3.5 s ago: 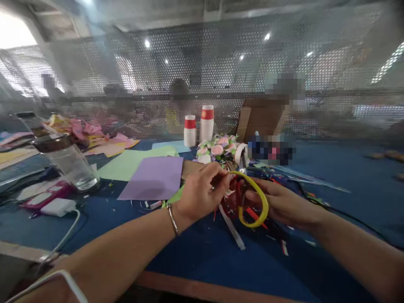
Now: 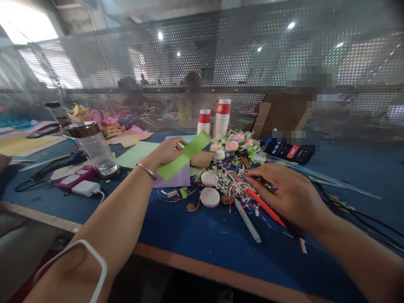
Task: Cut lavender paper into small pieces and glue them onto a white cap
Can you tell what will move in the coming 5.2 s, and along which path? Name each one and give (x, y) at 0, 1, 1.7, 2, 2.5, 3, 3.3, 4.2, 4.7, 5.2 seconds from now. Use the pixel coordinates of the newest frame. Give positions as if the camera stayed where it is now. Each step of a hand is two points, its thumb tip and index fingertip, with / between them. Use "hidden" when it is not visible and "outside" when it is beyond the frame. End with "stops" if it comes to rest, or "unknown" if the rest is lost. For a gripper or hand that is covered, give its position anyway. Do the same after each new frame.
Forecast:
bright green paper strip: (184, 155) (192, 156) (185, 154) (185, 153) (186, 155) (190, 156) (190, 160) (179, 179) stops
brown cardboard strip: (202, 159) (202, 159) (201, 155) (202, 149) (232, 140) (222, 150) stops
white round cap: (210, 197) (210, 197) (210, 197) (210, 197) (210, 197) (210, 197) (210, 197) (210, 197) (210, 197) (202, 202)
left hand: (183, 153)/(187, 147) (185, 157)/(184, 160) (188, 164)/(182, 153) (184, 165)/(182, 154) (182, 158)/(180, 153) (185, 162)/(188, 153) (191, 164)/(191, 158) (203, 170)/(208, 167) (206, 169)/(203, 163) (207, 198)/(196, 190)
right hand: (251, 180)/(247, 178) (252, 181)/(249, 182) (205, 164)/(203, 158) (208, 154)/(205, 152) (258, 140)/(257, 139) (247, 155)/(246, 152) (253, 169)/(252, 172) (258, 200)/(262, 201) (241, 212)/(245, 212) (248, 204)/(250, 208)

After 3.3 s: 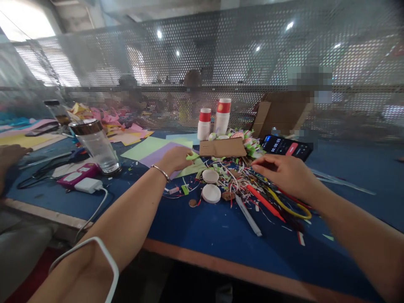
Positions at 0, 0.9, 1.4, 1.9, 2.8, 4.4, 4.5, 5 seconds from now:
lavender paper sheet: (157, 155) (157, 155) (157, 155) (157, 155) (177, 149) hidden (207, 132) (224, 175)
bright green paper strip: (191, 157) (187, 165) stops
white round cap: (211, 194) (211, 194) (211, 194) (204, 198) (205, 202) (205, 202) (205, 202) hidden
left hand: (192, 162)/(192, 156) (204, 167)/(209, 164) (207, 166)/(204, 160) (209, 194)/(198, 186) (178, 156)/(172, 149) unknown
right hand: (254, 165)/(253, 168) (258, 195)/(261, 196) (242, 206)/(246, 207) (248, 199)/(250, 203) (254, 191)/(256, 193) (258, 171)/(256, 169) (264, 164)/(261, 160) (267, 164)/(262, 159)

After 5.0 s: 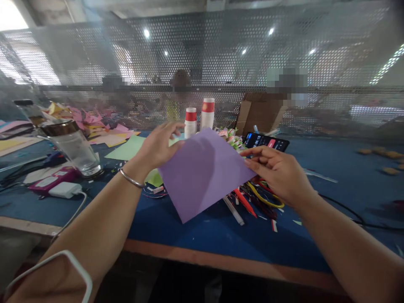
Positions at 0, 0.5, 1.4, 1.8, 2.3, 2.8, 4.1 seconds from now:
lavender paper sheet: (203, 172) (217, 202) (198, 180) (211, 207) (213, 207) stops
left hand: (186, 142)/(187, 129) (226, 257)/(227, 228) (175, 214)/(183, 208) (210, 253)/(217, 245) (223, 256)/(225, 251) (195, 232)/(190, 240) (193, 231)/(189, 241)
right hand: (242, 160)/(240, 156) (260, 217)/(254, 215) (243, 235)/(232, 211) (270, 227)/(256, 206) (263, 256)/(250, 250) (252, 240)/(254, 251) (249, 235)/(257, 249)

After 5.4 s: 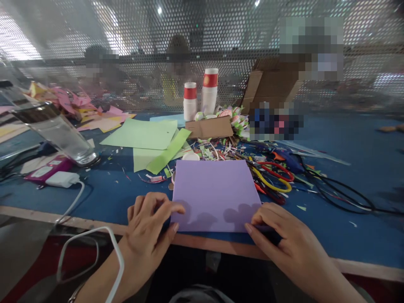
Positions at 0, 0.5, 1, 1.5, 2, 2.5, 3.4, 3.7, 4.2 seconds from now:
left hand: (170, 219)/(180, 214) (189, 245)/(213, 228) (196, 252)/(224, 229) (202, 249)/(232, 225) (201, 249)/(232, 224) (199, 246)/(229, 224) (191, 247)/(227, 231) (167, 255)/(210, 229) (142, 266)/(175, 226)
right hand: (249, 222)/(258, 234) (249, 222)/(257, 233) (253, 225)/(257, 232) (257, 225)/(263, 229) (256, 226)/(263, 227) (271, 227)/(270, 221) (247, 256)/(241, 229) (260, 255)/(257, 227) (259, 256)/(258, 227)

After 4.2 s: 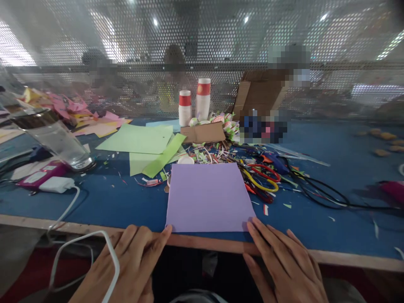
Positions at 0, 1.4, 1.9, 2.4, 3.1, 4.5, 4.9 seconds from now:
scissors with red and yellow handles: (259, 175) (259, 175) (259, 175) (259, 175) (257, 174) (229, 132) (244, 129)
lavender paper sheet: (209, 196) (211, 196) (210, 197) (218, 176) (176, 87) (190, 112) (205, 102)
left hand: (140, 267)/(172, 226) (156, 265)/(187, 230) (166, 229)/(167, 204) (164, 209)/(142, 177) (187, 119)/(186, 111) (219, 143)/(215, 135) (235, 163)/(228, 142)
right hand: (251, 253)/(249, 225) (252, 253)/(259, 223) (261, 236)/(260, 220) (275, 211)/(275, 201) (254, 175)/(247, 167) (220, 141)/(228, 130) (232, 137)/(244, 125)

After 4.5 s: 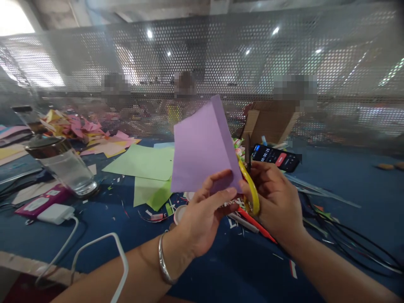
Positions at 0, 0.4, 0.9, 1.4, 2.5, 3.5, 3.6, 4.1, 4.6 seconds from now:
scissors with red and yellow handles: (249, 178) (267, 178) (255, 194) (253, 214) (238, 218) (243, 216) (242, 216) (242, 216) (245, 218)
lavender paper sheet: (203, 149) (219, 140) (178, 133) (180, 138) (175, 149) (180, 153) (181, 153) (180, 154) (166, 152)
left hand: (236, 189)/(230, 174) (258, 217)/(245, 185) (207, 167)/(208, 175) (201, 165)/(199, 170) (197, 169)/(197, 171) (219, 174)/(221, 184) (222, 177)/(221, 184) stops
right hand: (236, 182)/(244, 169) (250, 180)/(262, 167) (245, 187)/(246, 175) (262, 191)/(229, 209) (231, 203)/(216, 217) (231, 199)/(228, 218) (231, 198)/(228, 219) (232, 197)/(226, 218) (236, 196)/(232, 228)

